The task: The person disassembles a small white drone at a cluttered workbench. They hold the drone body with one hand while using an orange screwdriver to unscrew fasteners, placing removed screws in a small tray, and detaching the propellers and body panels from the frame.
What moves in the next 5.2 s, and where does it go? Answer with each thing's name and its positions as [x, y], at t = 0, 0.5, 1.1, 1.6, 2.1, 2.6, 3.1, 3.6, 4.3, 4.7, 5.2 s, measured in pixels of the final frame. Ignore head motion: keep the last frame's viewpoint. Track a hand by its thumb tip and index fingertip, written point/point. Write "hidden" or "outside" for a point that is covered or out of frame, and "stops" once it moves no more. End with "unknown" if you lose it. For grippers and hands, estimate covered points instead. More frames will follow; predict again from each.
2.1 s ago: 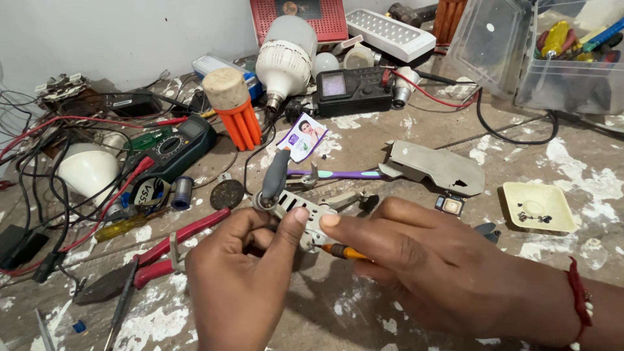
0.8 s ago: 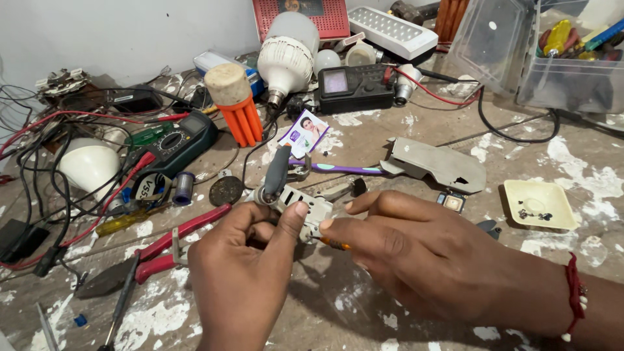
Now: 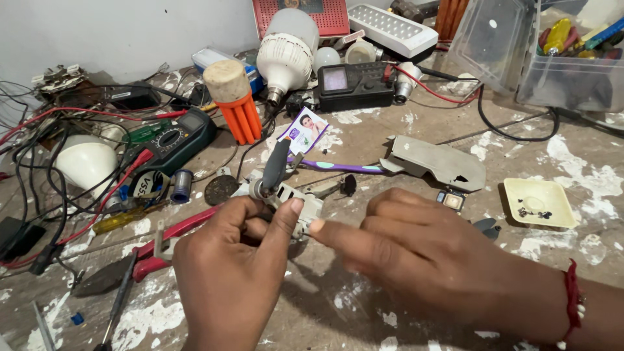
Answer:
small white drone: [300, 207] [296, 204] [281, 201] [257, 200] [264, 198] [280, 203] [285, 210] [282, 213] [305, 217] [305, 223] [309, 245]
orange precision screwdriver: [339, 237] [335, 233] [331, 228] [330, 232] [341, 224] [387, 179] [399, 148] [377, 168] [386, 169] [388, 186] [380, 195]
left hand: [293, 206]/[276, 220] [288, 205]/[269, 222] [275, 198]/[262, 223] [232, 199]/[231, 203] [241, 209]/[225, 205] [275, 214]/[247, 208] [279, 228]/[237, 201] [261, 243]/[227, 210] [284, 249]/[252, 235] [290, 248]/[262, 230] [293, 282]/[269, 250]
right hand: [348, 264]/[317, 224] [364, 273]/[324, 223] [340, 248]/[327, 207] [328, 242]/[319, 223] [334, 232]/[324, 216] [374, 185]/[357, 180] [385, 145]/[376, 136] [368, 175]/[357, 160] [391, 169]/[389, 166] [402, 164]/[385, 179] [398, 171]/[373, 180]

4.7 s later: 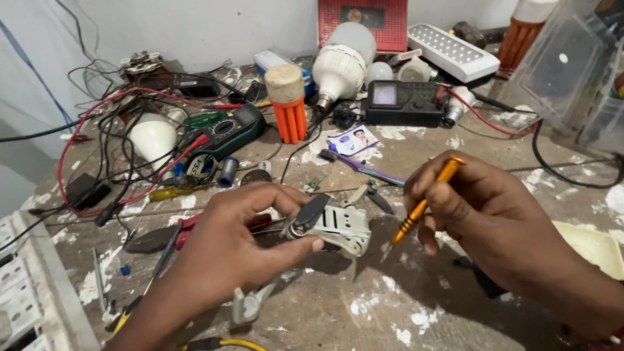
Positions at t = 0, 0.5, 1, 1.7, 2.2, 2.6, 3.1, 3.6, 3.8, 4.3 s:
small white drone: [334, 226] [335, 247] [333, 246] [333, 248] [331, 248] [333, 249] [335, 249] [333, 249] [333, 248] [338, 254]
orange precision screwdriver: [422, 206] [413, 213] [407, 210] [410, 213] [407, 213] [407, 214] [412, 221] [415, 219] [416, 218] [410, 230]
left hand: [317, 247]/[293, 225] [314, 279]/[297, 245] [317, 273]/[303, 242] [310, 274]/[293, 244] [308, 276]/[294, 246] [311, 275]/[292, 243] [310, 279]/[308, 251] [308, 278]/[304, 249] [305, 274]/[303, 248] [313, 277]/[310, 254]
right hand: [440, 187]/[420, 199] [435, 193]/[408, 197] [422, 200]/[407, 195] [417, 206]/[401, 201] [416, 209]/[398, 202] [418, 208]/[401, 201] [421, 223]/[400, 217] [422, 224]/[400, 206] [423, 226]/[408, 219] [411, 233]/[423, 245]

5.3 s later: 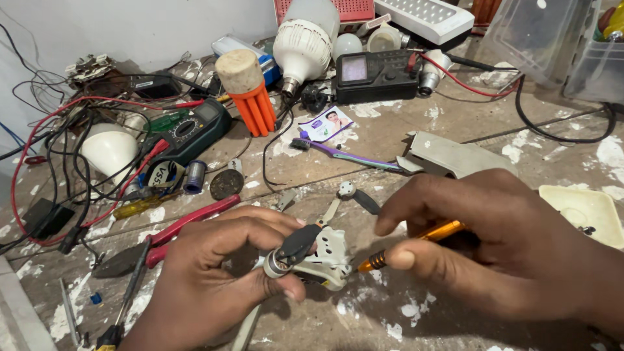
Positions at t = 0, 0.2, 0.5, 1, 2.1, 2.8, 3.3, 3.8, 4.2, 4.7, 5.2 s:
small white drone: [320, 256] [318, 256] [317, 254] [317, 254] [317, 254] [316, 255] [315, 255] [315, 257] [313, 257] [311, 258] [307, 255]
orange precision screwdriver: [409, 246] [409, 248] [405, 246] [401, 246] [403, 247] [403, 245] [402, 250] [400, 250] [401, 255] stops
left hand: [293, 285]/[274, 253] [290, 284]/[279, 259] [287, 278]/[286, 260] [284, 271]/[284, 258] [281, 273]/[288, 267] [289, 276]/[286, 269] [291, 275]/[287, 266] [285, 274]/[285, 266] [287, 275]/[286, 261] [279, 275]/[281, 264] [282, 275]/[279, 260]
right hand: [407, 258]/[396, 234] [404, 254]/[380, 239] [402, 253]/[373, 224] [404, 256]/[371, 216] [405, 254]/[365, 216] [399, 262]/[360, 192] [396, 257]/[346, 200] [397, 264]/[349, 194] [394, 268]/[347, 207] [401, 278]/[350, 209] [395, 268]/[342, 232]

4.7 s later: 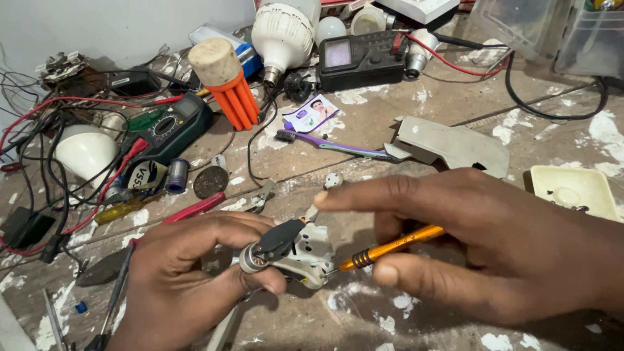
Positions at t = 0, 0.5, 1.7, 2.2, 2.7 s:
small white drone: [299, 253] [295, 252] [279, 235] [309, 240] [313, 267]
orange precision screwdriver: [390, 248] [385, 247] [387, 217] [407, 226] [429, 265]
left hand: [267, 273]/[269, 262] [271, 273]/[266, 258] [255, 247]/[261, 218] [296, 268]/[296, 246] [293, 284]/[297, 264]
right hand: [392, 269]/[337, 201] [385, 261]/[328, 227] [379, 233]/[356, 223] [407, 245]/[376, 230] [438, 279]/[421, 261]

